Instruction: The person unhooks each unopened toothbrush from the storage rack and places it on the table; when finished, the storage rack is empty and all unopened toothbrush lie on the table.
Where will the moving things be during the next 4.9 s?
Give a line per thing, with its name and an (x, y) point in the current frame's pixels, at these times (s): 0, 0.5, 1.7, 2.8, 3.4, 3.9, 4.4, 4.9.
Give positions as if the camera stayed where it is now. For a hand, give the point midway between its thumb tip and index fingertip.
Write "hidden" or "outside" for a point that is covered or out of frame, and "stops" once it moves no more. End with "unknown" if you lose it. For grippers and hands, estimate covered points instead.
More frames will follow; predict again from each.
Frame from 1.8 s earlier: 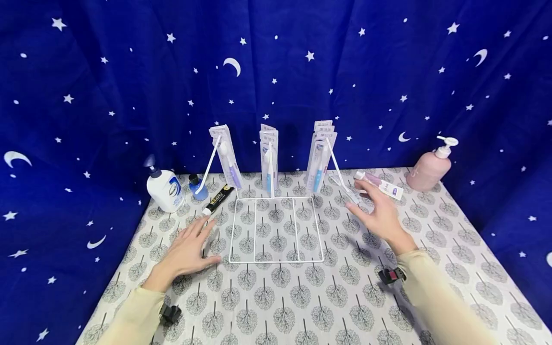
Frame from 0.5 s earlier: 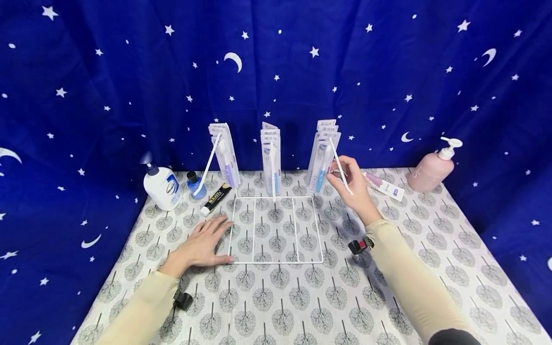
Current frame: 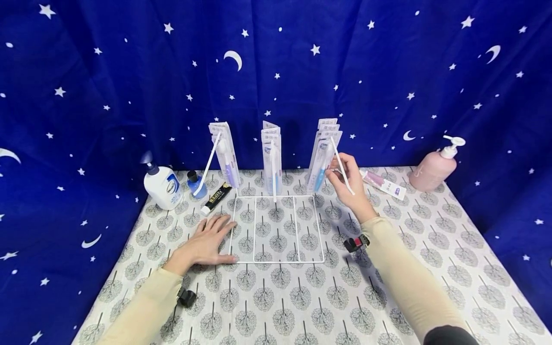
packaged blue toothbrush: (323, 164) (323, 166) (329, 180) (335, 196) (337, 206) (343, 218) (351, 235) (367, 235)
right hand: (341, 165) (340, 168) (348, 181) (356, 197) (358, 207) (363, 219) (373, 235) (392, 236)

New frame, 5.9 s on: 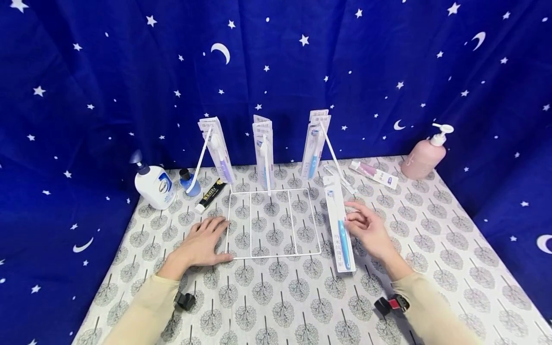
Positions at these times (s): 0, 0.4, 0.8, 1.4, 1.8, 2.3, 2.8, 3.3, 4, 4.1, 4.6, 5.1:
packaged blue toothbrush: (339, 223) (334, 233) (332, 237) (331, 239) stops
right hand: (355, 214) (346, 221) (344, 226) (343, 227) (343, 228) (344, 229) (345, 218) (345, 191) (340, 159) (339, 157) (332, 149) (327, 149)

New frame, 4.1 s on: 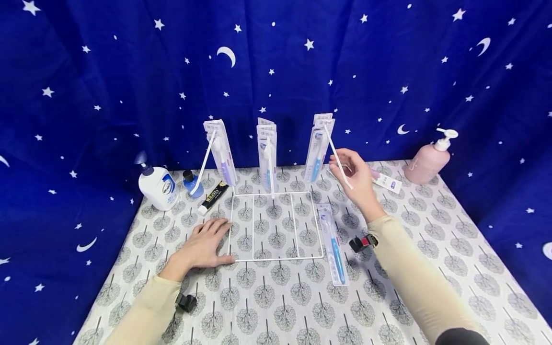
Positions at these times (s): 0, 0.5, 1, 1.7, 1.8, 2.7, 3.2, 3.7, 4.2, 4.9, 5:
packaged blue toothbrush: (319, 151) (319, 151) (316, 151) (316, 160) (317, 161) (325, 173) (331, 183) (334, 196) (341, 210) (348, 223) (349, 224)
right hand: (343, 160) (336, 152) (331, 152) (332, 159) (334, 159) (344, 167) (349, 177) (354, 191) (360, 204) (369, 217) (370, 219)

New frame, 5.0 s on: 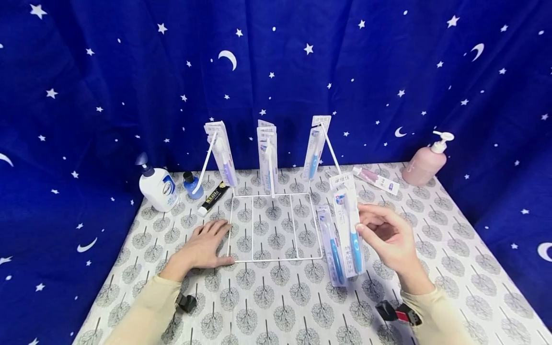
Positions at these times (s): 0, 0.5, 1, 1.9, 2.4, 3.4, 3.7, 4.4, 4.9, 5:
packaged blue toothbrush: (348, 224) (351, 229) (366, 232) (360, 232) (359, 236) (349, 244) stops
right hand: (368, 219) (372, 225) (386, 227) (376, 220) (370, 222) (360, 229) (361, 230) (360, 233) (359, 220) (359, 216)

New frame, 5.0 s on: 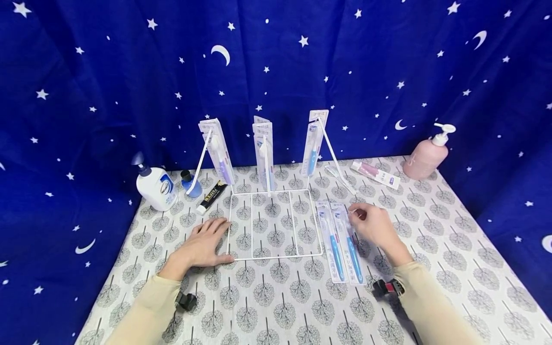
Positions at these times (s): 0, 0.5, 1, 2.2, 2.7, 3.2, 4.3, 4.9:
packaged blue toothbrush: (315, 144) (315, 144) (315, 144) (314, 144) (314, 144) (315, 150) (319, 164) (326, 177)
right hand: (359, 212) (346, 187) (338, 161) (328, 147) (327, 148) (330, 149) (338, 158) (343, 169)

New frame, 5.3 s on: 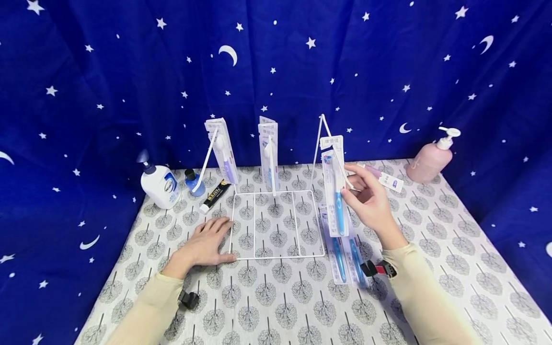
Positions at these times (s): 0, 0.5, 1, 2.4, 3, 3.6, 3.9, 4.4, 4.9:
packaged blue toothbrush: (336, 187) (342, 201) (348, 214) (364, 238) (372, 238) (386, 232) (384, 231) (378, 237) (372, 243)
right hand: (353, 180) (361, 195) (367, 206) (385, 228) (394, 229) (409, 224) (404, 220) (393, 221) (384, 227)

